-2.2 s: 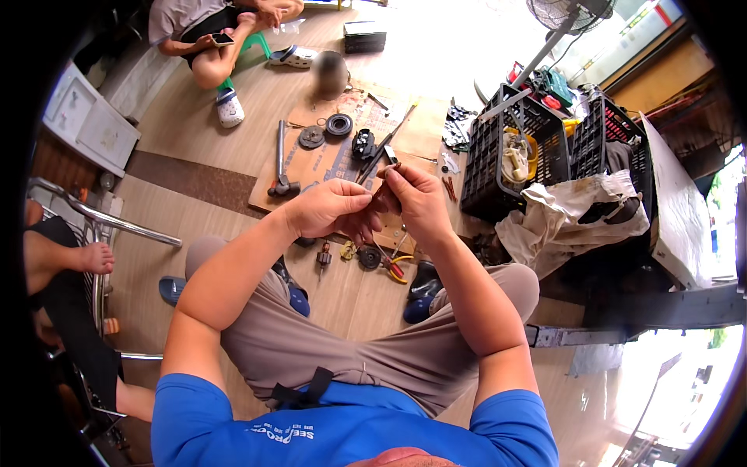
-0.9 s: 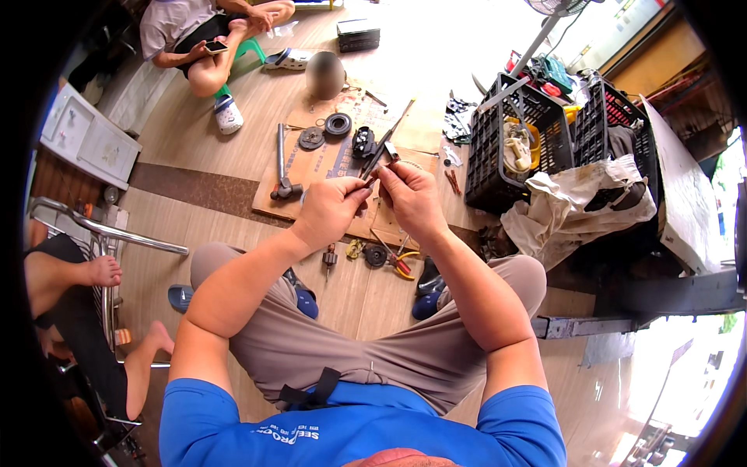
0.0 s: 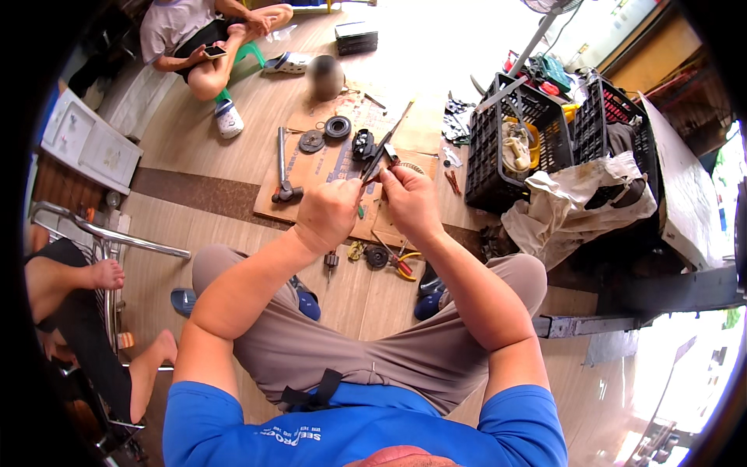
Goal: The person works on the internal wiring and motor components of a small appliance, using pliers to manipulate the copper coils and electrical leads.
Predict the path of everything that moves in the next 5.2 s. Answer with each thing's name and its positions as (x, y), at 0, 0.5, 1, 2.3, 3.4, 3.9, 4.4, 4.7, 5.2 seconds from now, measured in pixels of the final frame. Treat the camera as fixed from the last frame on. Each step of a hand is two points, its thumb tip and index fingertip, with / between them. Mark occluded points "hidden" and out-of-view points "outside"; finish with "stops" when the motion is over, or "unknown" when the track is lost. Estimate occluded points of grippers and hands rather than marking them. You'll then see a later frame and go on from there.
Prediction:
left hand: (361, 191)/(359, 190) (361, 194)/(377, 206) (364, 191)/(368, 192) (362, 194)/(369, 203) (359, 191)/(369, 202) (358, 188)/(361, 190) (354, 192)/(361, 210) (352, 195)/(345, 198) (346, 185)/(345, 199)
right hand: (381, 173)/(379, 184) (379, 173)/(371, 183) (380, 165)/(371, 176) (378, 172)/(372, 182) (374, 179)/(367, 187) (370, 179)/(368, 181) (374, 178)/(362, 184) (363, 181)/(358, 190) (361, 175)/(364, 182)

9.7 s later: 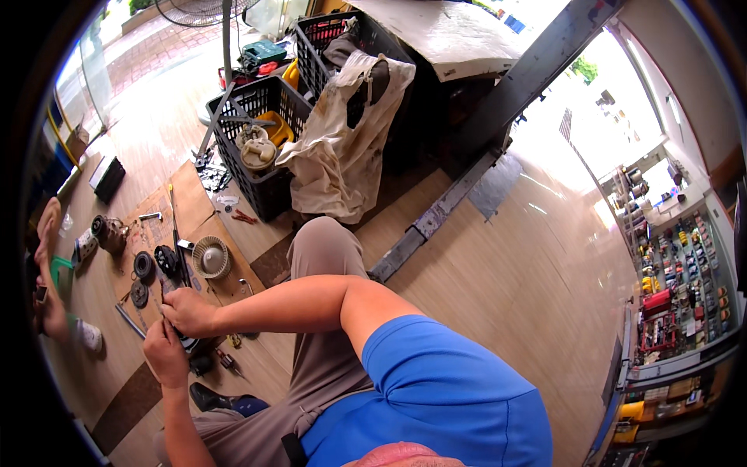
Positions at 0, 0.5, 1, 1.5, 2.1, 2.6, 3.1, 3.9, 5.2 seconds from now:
twisted copper wire bundle: (162, 306) (157, 305) (157, 306) (159, 303) (154, 304) hidden hidden hidden (190, 325)
left hand: (166, 319)/(168, 325) (154, 318)/(169, 321) (158, 317)/(168, 321) (164, 317)/(172, 325) (161, 315)/(170, 320) (151, 311)/(156, 302) (170, 317)/(174, 308) (183, 317)/(186, 308) (173, 316)/(182, 301)
right hand: (161, 307)/(170, 312) (152, 300)/(162, 312) (153, 304)/(165, 315) (158, 304)/(166, 312) (154, 306)/(161, 312) (270, 83)/(262, 94) (603, 118)/(602, 119) (629, 143)/(631, 145) (195, 325)/(206, 335)

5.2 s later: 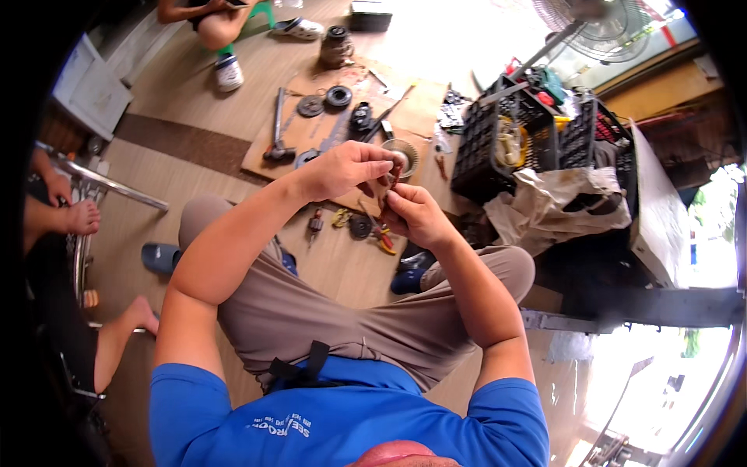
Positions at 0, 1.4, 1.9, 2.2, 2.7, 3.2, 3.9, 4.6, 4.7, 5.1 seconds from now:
twisted copper wire bundle: (389, 187) (374, 169) stops
left hand: (391, 166)/(402, 167) (380, 157)/(378, 165) (382, 151)/(384, 161) (379, 149)/(375, 153) (379, 148)/(381, 157) (385, 147)/(387, 158) (380, 154)/(374, 160) (385, 159)/(389, 167) (383, 156)/(384, 162) (379, 157)/(374, 158)
right hand: (393, 192)/(389, 207) (375, 181)/(375, 190) (368, 186)/(366, 193) (372, 179)/(374, 183) (369, 185)/(365, 186) (371, 184)/(372, 188) (370, 190)/(372, 193) (368, 194)/(363, 193) (369, 193)/(365, 193) (372, 189)/(373, 192)

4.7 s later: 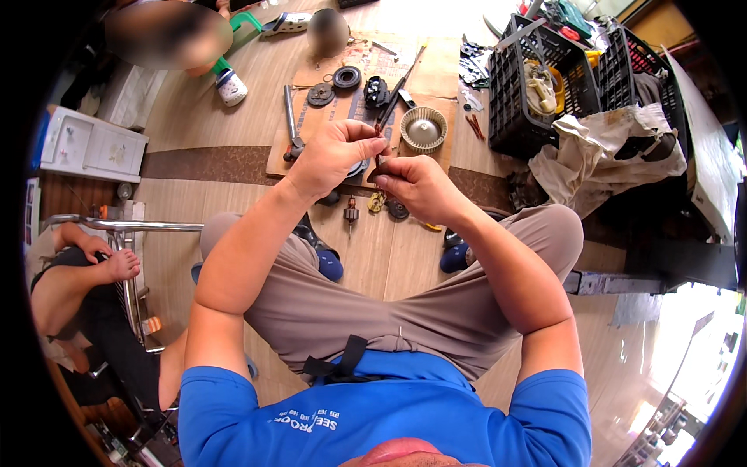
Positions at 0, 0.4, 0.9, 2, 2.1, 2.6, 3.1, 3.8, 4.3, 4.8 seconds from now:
twisted copper wire bundle: (378, 155) (377, 152) (380, 154) (382, 156) (382, 157) (387, 153) (388, 150) (388, 144) (394, 148) (405, 139)
left hand: (381, 140)/(385, 146) (381, 140)/(378, 141) (385, 140)/(392, 154) (385, 144)/(389, 153) (384, 142)/(386, 151) (388, 146)/(383, 149) (388, 143)/(380, 144) (389, 151)/(388, 154) (388, 156)/(383, 151) (384, 148)/(394, 166)
right hand: (378, 184)/(374, 183) (381, 178)/(384, 180) (383, 179)/(378, 173) (381, 179)/(379, 181) (381, 179)/(379, 182) (384, 179)/(390, 178) (386, 174)/(392, 176) (385, 180)/(385, 174) (382, 177)/(380, 173) (395, 158)/(391, 159)

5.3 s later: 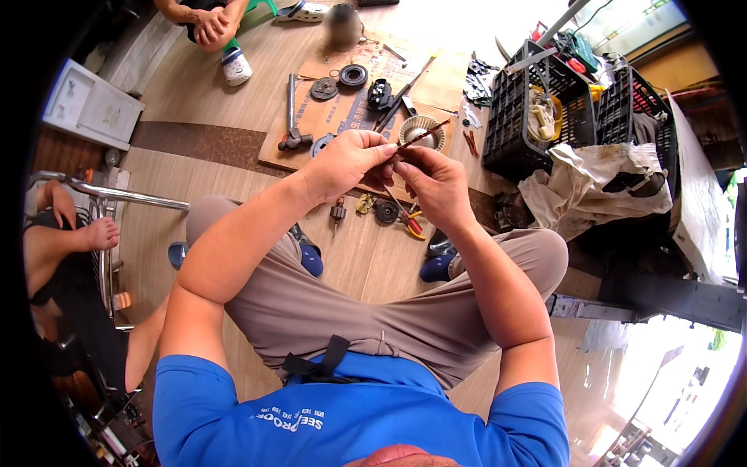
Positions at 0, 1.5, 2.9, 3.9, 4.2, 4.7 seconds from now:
twisted copper wire bundle: (414, 140) (394, 157) (398, 170) (400, 168) (402, 161) (403, 162)
left hand: (393, 145)/(395, 156) (396, 167)/(405, 160) (392, 170)/(393, 177) (393, 165)/(392, 174) (395, 155)/(401, 178) (399, 161)/(402, 173)
right hand: (401, 164)/(396, 154) (398, 164)/(399, 157) (408, 176)/(404, 164) (406, 171)/(409, 169) (408, 169)/(413, 165) (409, 164)/(411, 162)

